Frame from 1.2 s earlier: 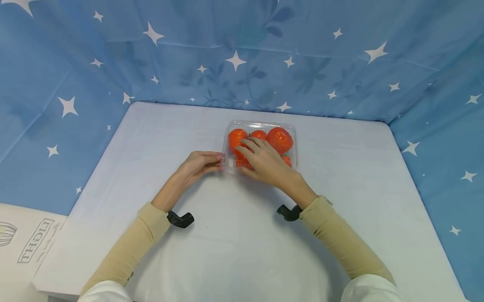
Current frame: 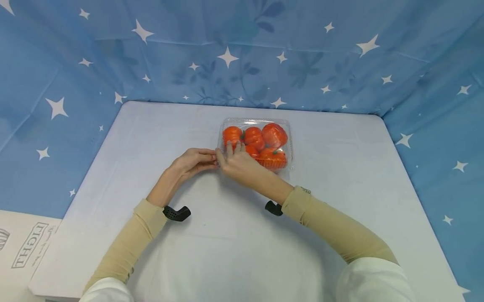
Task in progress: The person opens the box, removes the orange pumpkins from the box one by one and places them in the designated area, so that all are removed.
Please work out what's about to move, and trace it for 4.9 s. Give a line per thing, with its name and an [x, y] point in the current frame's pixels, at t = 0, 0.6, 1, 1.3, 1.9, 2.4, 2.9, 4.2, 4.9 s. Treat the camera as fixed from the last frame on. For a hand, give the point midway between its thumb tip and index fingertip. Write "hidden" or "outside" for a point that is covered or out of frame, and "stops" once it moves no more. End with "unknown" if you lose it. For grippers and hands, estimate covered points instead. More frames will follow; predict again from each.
right hand: [226, 155] [226, 153] [227, 155] [230, 154] [228, 154] [243, 150] [265, 149] [285, 155] [290, 158]

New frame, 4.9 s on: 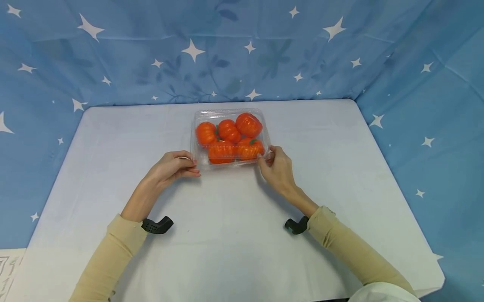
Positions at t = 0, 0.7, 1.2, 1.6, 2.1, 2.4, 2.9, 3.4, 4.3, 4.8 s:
clear plastic clamshell box: [231, 138] [228, 141] [226, 144] [226, 148] [226, 150] [225, 153] [225, 155] [225, 157] stops
small orange pumpkin: [249, 125] [249, 125] [249, 125] [249, 125] [249, 125] [249, 125] [249, 125] [249, 125] [243, 149] [243, 149]
left hand: [198, 163] [197, 162] [194, 164] [192, 166] [191, 160] [189, 164] [189, 165] [187, 166] stops
right hand: [267, 152] [269, 151] [267, 154] [267, 159] [267, 163] [267, 163] [272, 151] [262, 140] [248, 142] [247, 146]

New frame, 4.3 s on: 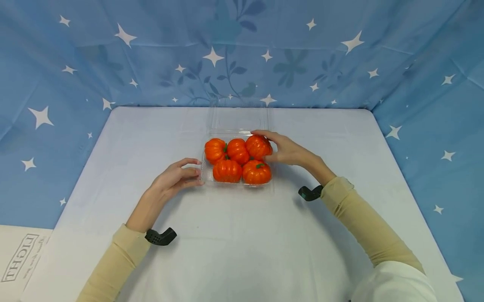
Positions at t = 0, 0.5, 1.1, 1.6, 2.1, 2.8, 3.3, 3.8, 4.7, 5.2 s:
clear plastic clamshell box: [238, 161] [238, 161] [239, 162] [238, 162] [238, 162] [229, 163] [224, 161] stops
small orange pumpkin: [259, 148] [258, 148] [259, 149] [265, 145] [272, 145] [276, 144] [285, 147] stops
left hand: [202, 167] [202, 168] [203, 168] [201, 168] [201, 169] [191, 173] [187, 171] stops
right hand: [261, 146] [260, 150] [262, 149] [268, 144] [272, 144] [282, 142] [293, 146] [292, 147] [296, 138] [266, 138]

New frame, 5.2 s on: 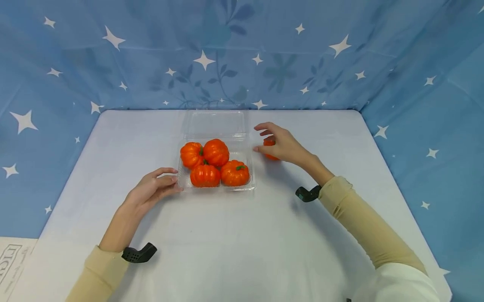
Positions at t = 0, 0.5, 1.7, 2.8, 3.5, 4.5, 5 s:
small orange pumpkin: [216, 153] [216, 153] [206, 152] [222, 147] [232, 140] [307, 135] [305, 143]
right hand: [258, 139] [233, 143] [211, 156] [227, 148] [239, 140] [313, 135] [311, 143]

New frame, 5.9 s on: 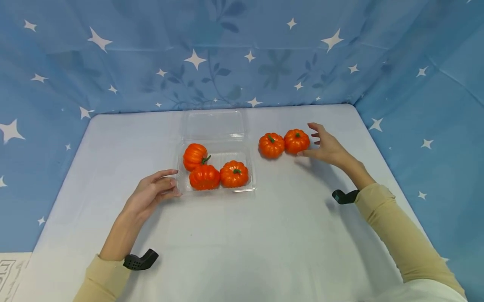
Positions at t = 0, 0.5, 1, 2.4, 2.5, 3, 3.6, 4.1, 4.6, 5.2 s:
small orange pumpkin: [234, 174] [234, 174] [234, 174] [226, 173] [227, 171] [231, 163] [274, 160] [298, 166] [307, 168] [305, 165]
right hand: [307, 138] [302, 136] [260, 158] [230, 173] [231, 171] [236, 162] [280, 160] [305, 166] [314, 168] [313, 164]

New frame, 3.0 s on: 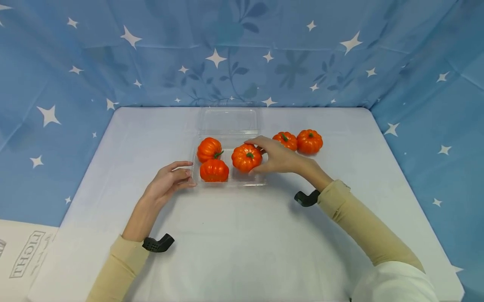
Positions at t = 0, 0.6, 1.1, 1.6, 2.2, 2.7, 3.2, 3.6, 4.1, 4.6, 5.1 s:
small orange pumpkin: [247, 158] [288, 157] [311, 164] [320, 167] [318, 165] stops
right hand: [251, 158] [294, 157] [318, 165] [327, 168] [326, 164] [312, 152] [268, 153] [243, 160] [231, 163] [220, 169] [222, 171]

